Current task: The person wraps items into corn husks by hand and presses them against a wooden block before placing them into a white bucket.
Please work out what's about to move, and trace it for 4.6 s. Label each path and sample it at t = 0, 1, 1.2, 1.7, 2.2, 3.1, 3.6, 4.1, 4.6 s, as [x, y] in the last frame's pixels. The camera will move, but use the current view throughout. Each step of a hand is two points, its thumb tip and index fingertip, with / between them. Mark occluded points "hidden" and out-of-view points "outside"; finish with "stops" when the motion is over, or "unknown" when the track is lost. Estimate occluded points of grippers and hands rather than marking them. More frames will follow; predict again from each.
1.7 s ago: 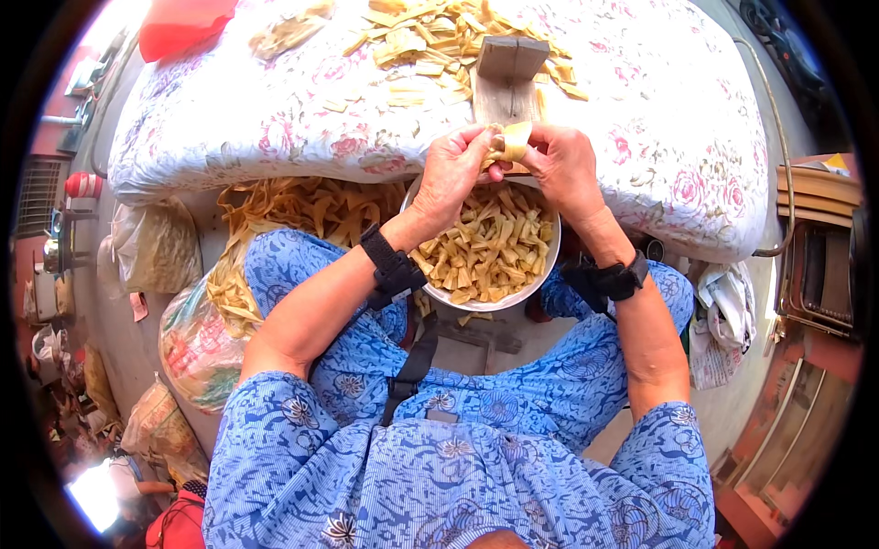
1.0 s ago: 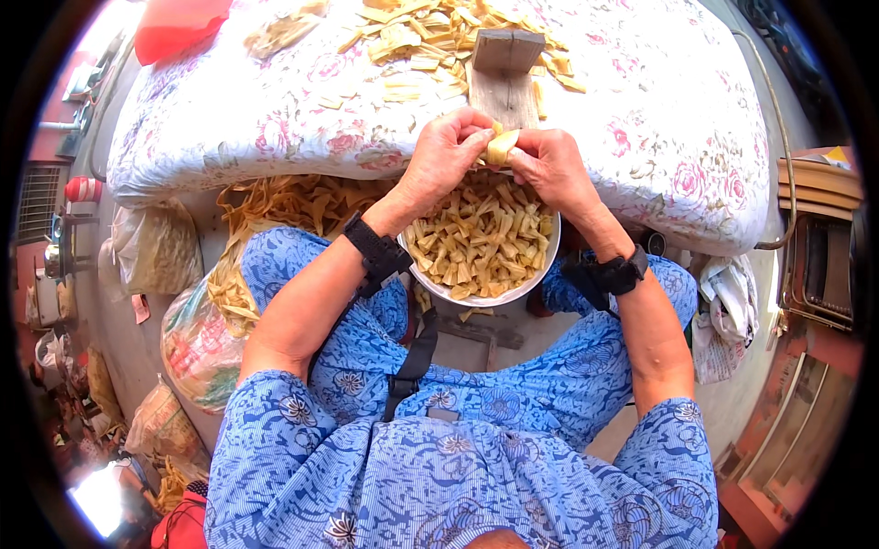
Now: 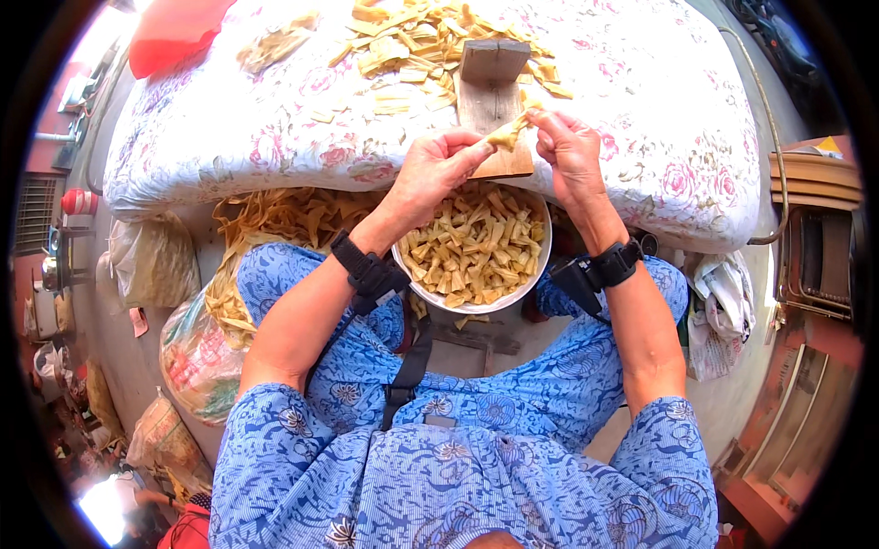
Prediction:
long yellow husk strip: [505, 133] [495, 130] [501, 99] [486, 86] [485, 115] [508, 147] [496, 147] [495, 140] [505, 137]
left hand: [486, 145]/[496, 152] [472, 143]/[468, 153] [477, 109]/[473, 118] [461, 83]/[457, 85] [468, 119]/[469, 119] [488, 145]/[496, 161] [493, 148]/[501, 153] [498, 146]/[498, 160] [484, 145]/[488, 164]
right hand: [532, 115]/[526, 111] [528, 120]/[520, 123] [535, 90]/[531, 94] [520, 89]/[518, 95] [521, 136]/[530, 135] [492, 148]/[473, 156] [495, 147]/[500, 136] [494, 151]/[494, 146] [531, 114]/[528, 117]

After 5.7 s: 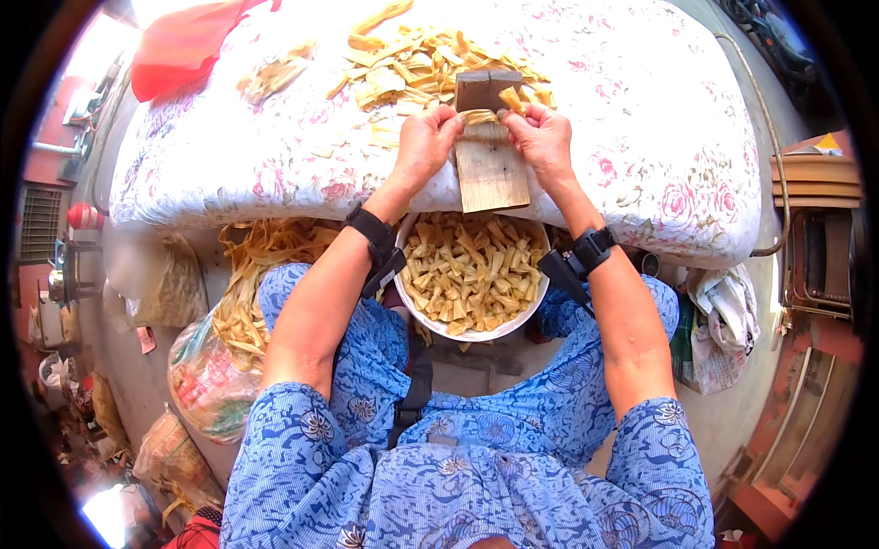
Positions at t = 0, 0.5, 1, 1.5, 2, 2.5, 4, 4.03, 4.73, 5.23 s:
long yellow husk strip: [479, 117] [504, 192] [490, 173] [488, 179] [515, 180] [500, 180] [495, 160] [496, 153] [482, 141] [494, 180]
left hand: [459, 120]/[461, 127] [506, 202]/[511, 189] [480, 184]/[473, 173] [486, 198]/[484, 175] [493, 168]/[499, 191] [490, 175]/[500, 185] [474, 167]/[473, 190] [474, 160]/[474, 181] [474, 149]/[472, 156] [477, 193]/[479, 196]
right hand: [504, 113]/[504, 117] [500, 161]/[502, 177] [511, 160]/[512, 177] [524, 163]/[529, 175] [504, 181]/[477, 192] [488, 185]/[484, 168] [511, 149]/[514, 155] [515, 141]/[519, 148] [506, 170]/[517, 165] [520, 161]/[512, 164]

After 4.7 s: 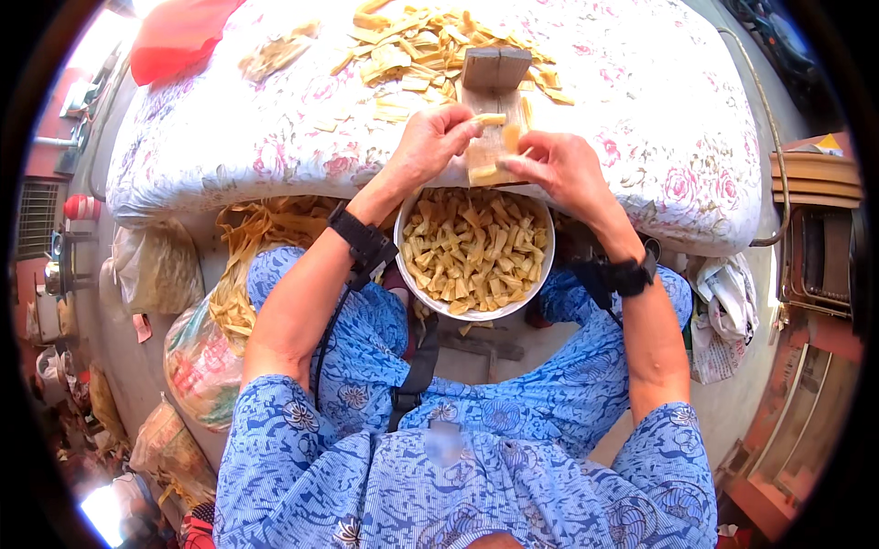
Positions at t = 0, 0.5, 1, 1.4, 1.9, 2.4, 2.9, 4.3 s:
long yellow husk strip: [488, 121] [500, 158] [499, 200] [494, 171] [502, 152] [496, 150] [517, 148] [505, 158]
left hand: [480, 128]/[478, 135] [483, 171]/[485, 175] [494, 173]/[485, 175] [505, 179]/[514, 190] [485, 142]/[499, 146] [489, 141]/[499, 160] [492, 162]/[501, 172] [486, 170]/[491, 161]
right hand: [512, 148]/[523, 146] [527, 139]/[519, 143] [497, 197]/[488, 215] [491, 174]/[488, 164] [499, 153]/[498, 150] [516, 141]/[515, 142] [497, 148]/[493, 145] [522, 142]/[519, 146]

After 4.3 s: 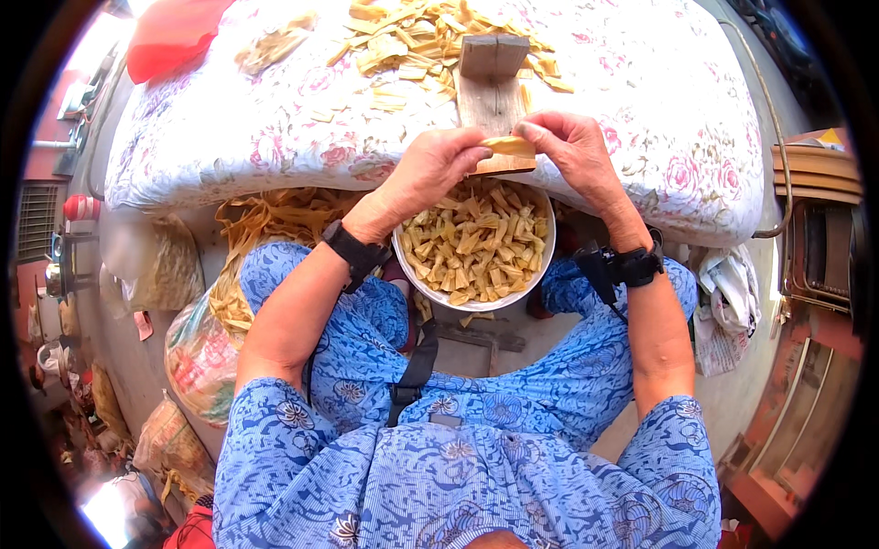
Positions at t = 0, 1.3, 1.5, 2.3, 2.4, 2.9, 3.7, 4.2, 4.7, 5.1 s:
long yellow husk strip: [505, 145] [496, 175] [508, 138] [512, 132] [510, 135] [498, 147] [508, 151] [500, 113] [471, 97] [428, 128]
left hand: [485, 157]/[491, 148] [513, 181]/[516, 197] [487, 132]/[498, 145] [496, 130]/[500, 150] [497, 139]/[503, 160] [484, 152]/[485, 171] [477, 179]/[480, 192] [466, 140]/[467, 136] [418, 81]/[440, 95] [426, 82]/[458, 92]
right hand: [522, 128]/[519, 133] [492, 187]/[484, 165] [504, 142]/[508, 129] [542, 109]/[535, 107] [545, 107]/[537, 106] [513, 129]/[521, 136] [568, 94]/[562, 106] [564, 90]/[564, 95] [532, 121]/[525, 120] [501, 146]/[495, 100]

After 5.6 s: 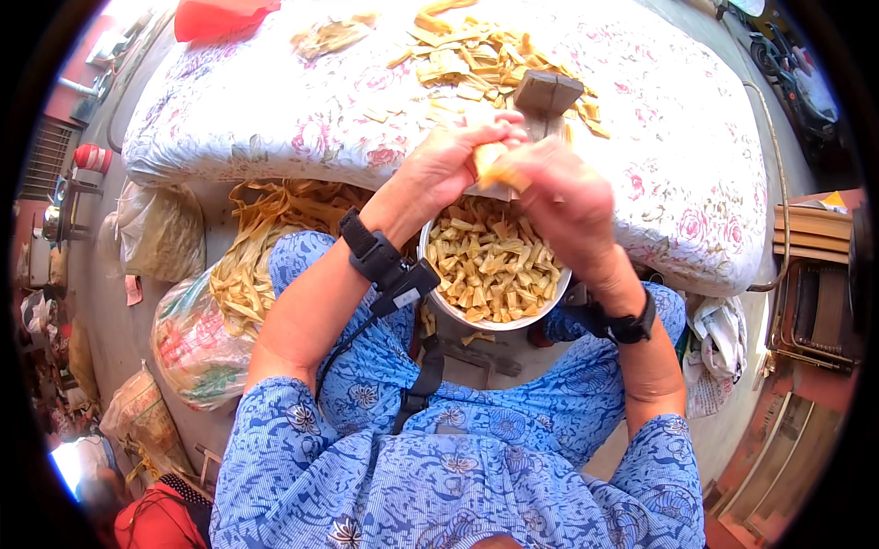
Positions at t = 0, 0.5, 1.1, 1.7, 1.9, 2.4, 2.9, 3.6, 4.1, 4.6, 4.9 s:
long yellow husk strip: [494, 165] [514, 172] [519, 154] [525, 157] [526, 152] [521, 143] [517, 150] [538, 121] [541, 118] [529, 126] [539, 116]
left hand: [506, 130]/[522, 133] [497, 162]/[516, 142] [517, 150]/[520, 146] [522, 161]/[525, 154] [523, 160]/[522, 155] [465, 114]/[471, 113] [512, 141]/[507, 143] [496, 98]/[496, 102] [488, 99]/[489, 104] [485, 104]/[494, 109] [518, 107]/[514, 107]
right hand: [508, 183]/[507, 168] [525, 149]/[515, 165] [522, 163]/[522, 156] [541, 160]/[521, 159] [534, 161]/[515, 159] [553, 173]/[535, 180] [550, 172]/[538, 183] [585, 141]/[572, 138] [599, 130]/[590, 148] [584, 130]/[566, 131] [581, 121]/[579, 122]

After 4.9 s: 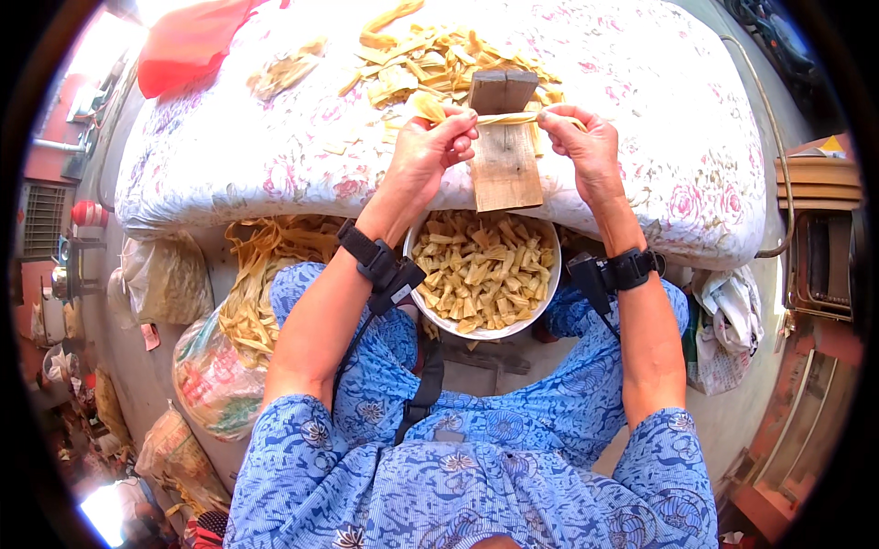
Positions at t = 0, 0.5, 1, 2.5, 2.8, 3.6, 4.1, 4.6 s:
long yellow husk strip: [494, 119] [498, 109] [461, 128] [455, 121] [456, 124] [460, 114] stops
short knotted husk piece: hidden hidden [526, 124] [510, 174] [502, 151] [500, 139] [495, 137] [512, 177]
left hand: [469, 115]/[467, 115] [476, 108]/[470, 106] [462, 111]/[466, 122] [474, 126]/[474, 125] [480, 130]/[478, 131] [481, 117]/[479, 113] [485, 119]/[479, 114] [487, 123]/[484, 122]
right hand: [541, 116]/[541, 117] [533, 110]/[534, 110] [539, 123]/[538, 123] [513, 124]/[506, 146] [517, 128]/[512, 138] [518, 116]/[514, 112] [511, 116]/[509, 111] [512, 127]/[511, 127]

